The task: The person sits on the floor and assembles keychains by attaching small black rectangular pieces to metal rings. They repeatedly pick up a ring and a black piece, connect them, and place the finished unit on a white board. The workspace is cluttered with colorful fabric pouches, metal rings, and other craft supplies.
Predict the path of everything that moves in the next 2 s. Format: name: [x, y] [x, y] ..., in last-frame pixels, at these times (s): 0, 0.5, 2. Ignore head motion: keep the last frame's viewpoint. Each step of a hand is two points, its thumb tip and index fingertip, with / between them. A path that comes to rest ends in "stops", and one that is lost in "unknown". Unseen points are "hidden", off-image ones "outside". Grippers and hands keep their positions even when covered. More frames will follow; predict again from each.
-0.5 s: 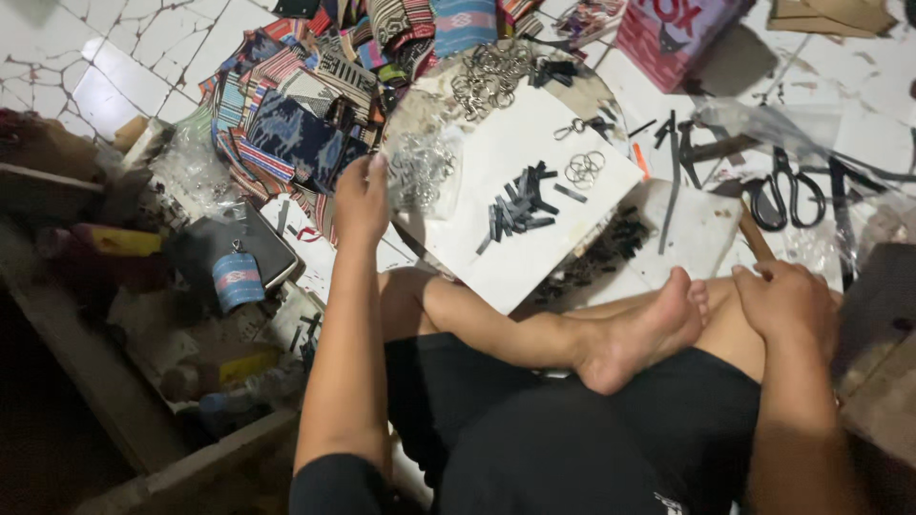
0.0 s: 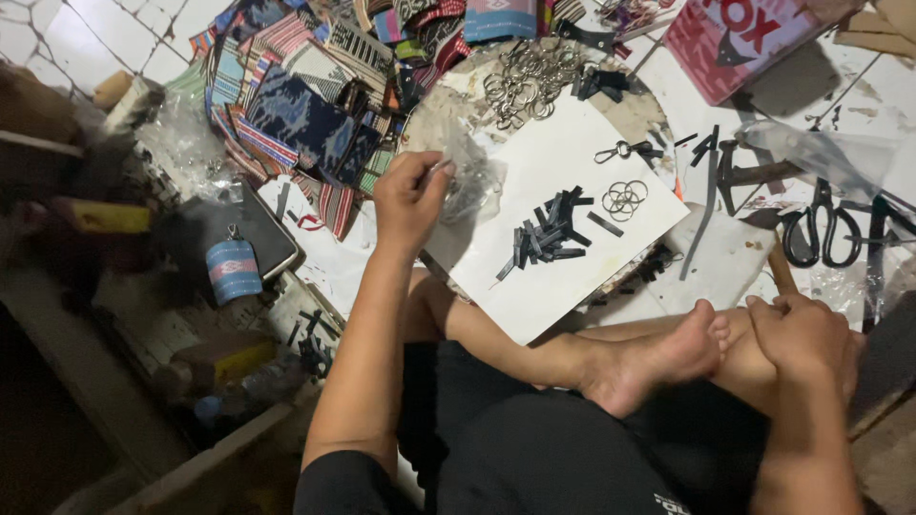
clear plastic bag: [458, 164] [451, 159] [385, 239]
bunch of silver metal clasps: [465, 187] [486, 190] [472, 182]
left hand: [448, 167]/[443, 162] [442, 156]/[437, 152] [356, 239]/[341, 234]
right hand: [752, 298]/[765, 314] [756, 303]/[773, 308] [742, 289]/[764, 280]

